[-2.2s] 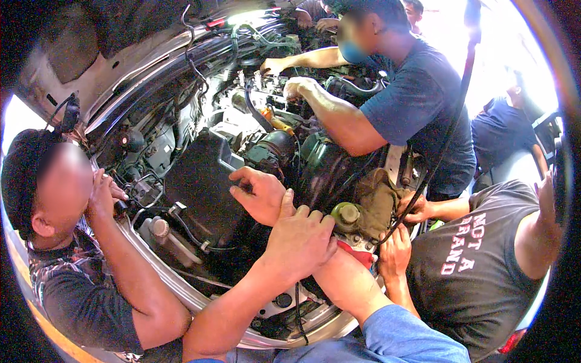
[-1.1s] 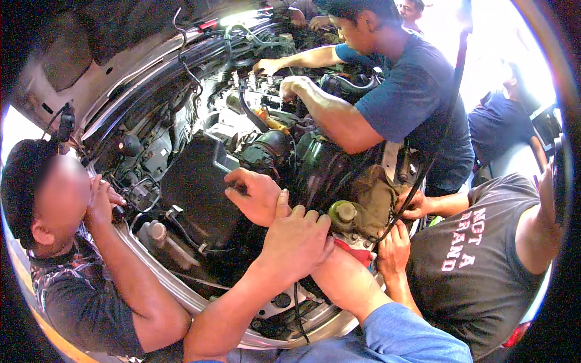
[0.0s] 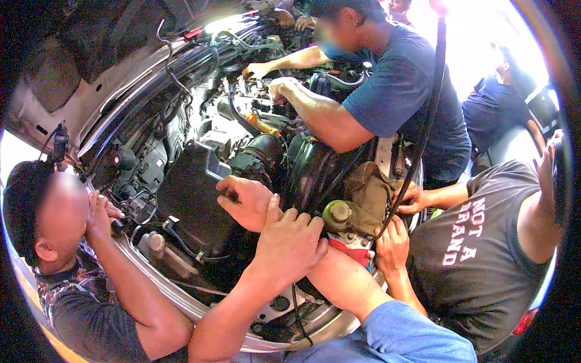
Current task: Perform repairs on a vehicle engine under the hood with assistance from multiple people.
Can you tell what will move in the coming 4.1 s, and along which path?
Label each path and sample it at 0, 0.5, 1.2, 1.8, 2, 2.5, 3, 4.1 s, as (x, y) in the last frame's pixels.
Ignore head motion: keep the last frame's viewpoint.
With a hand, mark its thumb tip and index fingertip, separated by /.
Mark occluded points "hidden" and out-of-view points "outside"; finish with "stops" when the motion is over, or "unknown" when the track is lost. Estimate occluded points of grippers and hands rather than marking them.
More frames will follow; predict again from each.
right hand: (220, 199)/(221, 186) (218, 199)/(220, 186) (214, 204)/(216, 189) (214, 206)/(217, 192) (214, 205)/(216, 192) (211, 214)/(212, 199) stops

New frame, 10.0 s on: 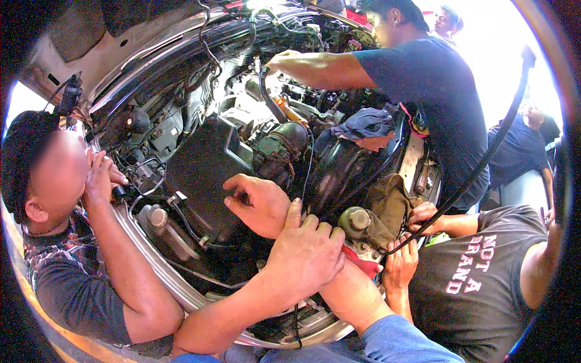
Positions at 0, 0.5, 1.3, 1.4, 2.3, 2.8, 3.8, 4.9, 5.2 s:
left hand: (337, 253)/(330, 237) (337, 252)/(330, 235) (339, 250)/(333, 233) (339, 250)/(333, 233) (330, 252)/(322, 239) (333, 244)/(329, 227) (331, 240)/(328, 224) (319, 243)/(317, 224) (318, 244)/(316, 223)
right hand: (226, 202)/(230, 188) (229, 199)/(230, 184) (232, 199)/(231, 183) (232, 199)/(232, 184) (229, 200)/(229, 184) (227, 193)/(229, 180) (202, 170)/(205, 159) (198, 172)/(201, 162) (197, 171)/(200, 162)

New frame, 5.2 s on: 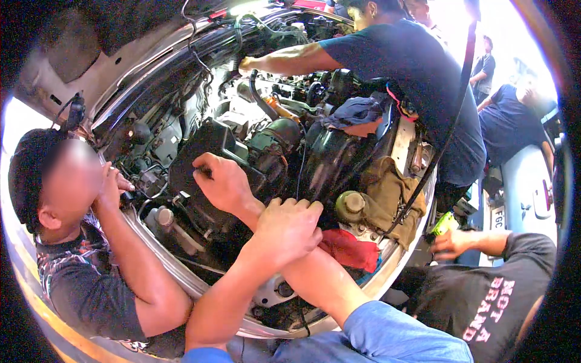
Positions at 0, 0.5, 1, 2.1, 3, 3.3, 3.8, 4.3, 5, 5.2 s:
left hand: (316, 230)/(312, 211) (318, 229)/(316, 209) (319, 232)/(313, 213) (324, 231)/(319, 216) (325, 232)/(320, 217) (325, 232)/(320, 218) (328, 233)/(324, 219) stops

